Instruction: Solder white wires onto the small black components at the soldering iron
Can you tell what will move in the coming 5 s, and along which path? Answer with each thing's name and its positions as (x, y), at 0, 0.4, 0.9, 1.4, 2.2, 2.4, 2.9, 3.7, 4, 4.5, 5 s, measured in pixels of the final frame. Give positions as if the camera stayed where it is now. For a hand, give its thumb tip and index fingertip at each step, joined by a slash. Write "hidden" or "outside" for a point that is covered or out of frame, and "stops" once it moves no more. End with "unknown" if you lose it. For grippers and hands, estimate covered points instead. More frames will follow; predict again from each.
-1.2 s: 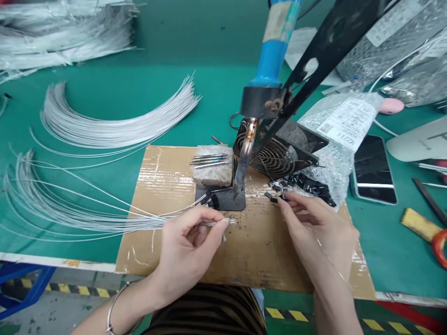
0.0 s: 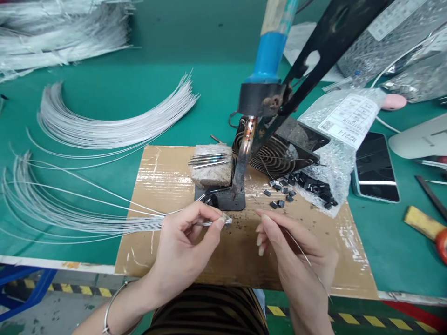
pair of white wires: (122, 203) (124, 202) (125, 201) (126, 200) (127, 191) stops
small black component: hidden (243, 222) (235, 226) (238, 221) (236, 204) (234, 202) (234, 203) (236, 199) stops
thin solder wire: (307, 261) (289, 256) (281, 255) (278, 248) (275, 250) (284, 243) (280, 243) (275, 243) stops
left hand: (220, 222)/(222, 231) (226, 224)/(227, 234) (230, 228)/(231, 238) (229, 223)/(231, 233) (228, 206)/(227, 214) (226, 204)/(225, 210) (225, 203)/(224, 211) (228, 201)/(228, 207) stops
right hand: (263, 220)/(258, 214) (245, 221)/(241, 216) (237, 223)/(232, 216) (267, 222)/(242, 206) (246, 222)/(250, 234) (263, 214)/(268, 228) unknown

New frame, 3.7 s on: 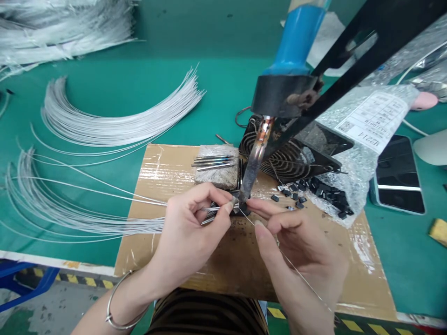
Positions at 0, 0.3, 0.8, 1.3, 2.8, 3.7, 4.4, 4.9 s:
thin solder wire: (286, 260) (287, 260) (287, 261) (288, 261) (286, 265) (286, 268) stops
right hand: (257, 224)/(265, 241) (257, 226)/(265, 245) (257, 225)/(265, 241) (256, 223)/(265, 242) (253, 225)/(260, 242) (254, 225)/(258, 242) stops

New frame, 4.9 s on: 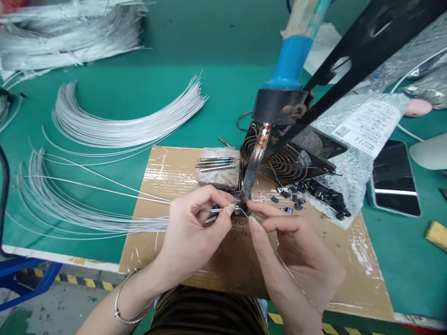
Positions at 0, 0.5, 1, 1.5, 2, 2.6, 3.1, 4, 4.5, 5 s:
pair of white wires: (131, 193) (132, 193) (132, 193) (131, 193) (130, 194) (131, 194) (130, 194) (115, 215) hidden hidden
small black component: (244, 207) (244, 208) (243, 209) (243, 209) (243, 209) (244, 209) (243, 211) (222, 223) stops
thin solder wire: (284, 263) (282, 264) (281, 266) (281, 268) (281, 267) (281, 267) (282, 266) (349, 272) (353, 269) (356, 266)
left hand: (234, 209)/(234, 217) (234, 209)/(235, 218) (234, 209)/(235, 217) (232, 210)/(233, 217) (233, 210)/(233, 218) (235, 210)/(236, 218) (233, 212)/(236, 221) (202, 209)/(210, 211) (160, 147)/(160, 149) (161, 135)/(164, 137)
right hand: (253, 223)/(256, 237) (250, 224)/(254, 234) (250, 224)/(253, 235) (250, 224)/(252, 234) (249, 223)/(252, 232) (250, 220)/(251, 231) (250, 222)/(251, 231) (311, 218)/(321, 230) unknown

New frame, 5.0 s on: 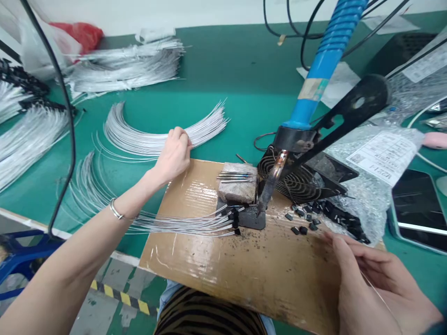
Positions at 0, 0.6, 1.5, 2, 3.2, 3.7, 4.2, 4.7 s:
thin solder wire: (374, 290) (428, 318) (298, 299) (292, 293) (321, 275) (291, 296) (294, 282) (290, 279)
pair of white wires: (140, 160) (142, 178) (154, 211) (154, 214) (161, 204) (161, 207) (158, 207) (159, 211)
left hand: (188, 147)/(192, 149) (189, 208)/(182, 215) (204, 230)/(199, 241) (209, 239)/(203, 250) (241, 255)/(236, 267) (243, 256)/(238, 265) (237, 247)/(233, 256) (238, 246)/(237, 258)
right hand: (342, 241)/(347, 253) (407, 272)/(364, 254) (267, 255)/(251, 287) (245, 252)/(253, 285) (277, 250)/(269, 266) (250, 253)/(251, 276) (259, 250)/(249, 250) (253, 254)/(248, 249)

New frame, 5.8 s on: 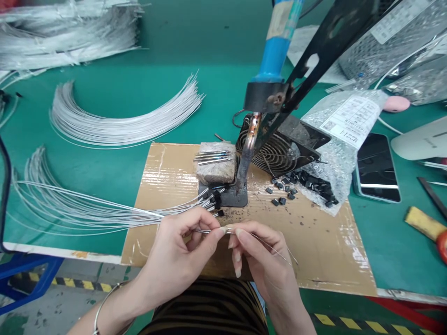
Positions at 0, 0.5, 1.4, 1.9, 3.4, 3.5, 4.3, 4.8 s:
right hand: (237, 231)/(228, 236) (236, 236)/(228, 231) (238, 227)/(231, 235) (240, 223)/(234, 229) (235, 232)/(232, 232) (235, 232)/(232, 232) (237, 231)/(233, 235) (236, 233)/(234, 238)

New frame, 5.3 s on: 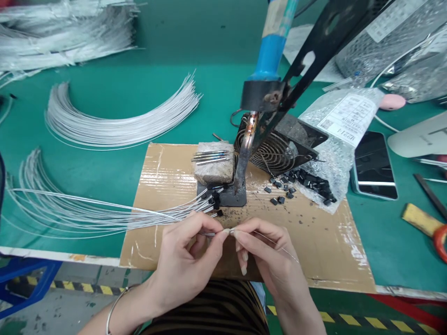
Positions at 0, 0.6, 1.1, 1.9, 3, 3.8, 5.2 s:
thin solder wire: (279, 249) (275, 248) (281, 250) (276, 249) (335, 248) (301, 252) (295, 245)
pair of white wires: (121, 207) (122, 207) (122, 207) (123, 209) (123, 208) (123, 206) (129, 201)
small black component: hidden hidden hidden (290, 196) (290, 196) (266, 216) (249, 217)
left hand: (222, 232)/(223, 245) (222, 231)/(223, 243) (223, 231)/(221, 243) (224, 231)/(224, 241) (220, 224)/(223, 229) (222, 218)/(222, 226) (225, 216)/(226, 223)
right hand: (235, 234)/(233, 245) (237, 230)/(233, 238) (237, 233)/(234, 243) (241, 230)/(235, 237) (288, 200)/(292, 206) (269, 216)/(270, 217) (250, 216)/(249, 211)

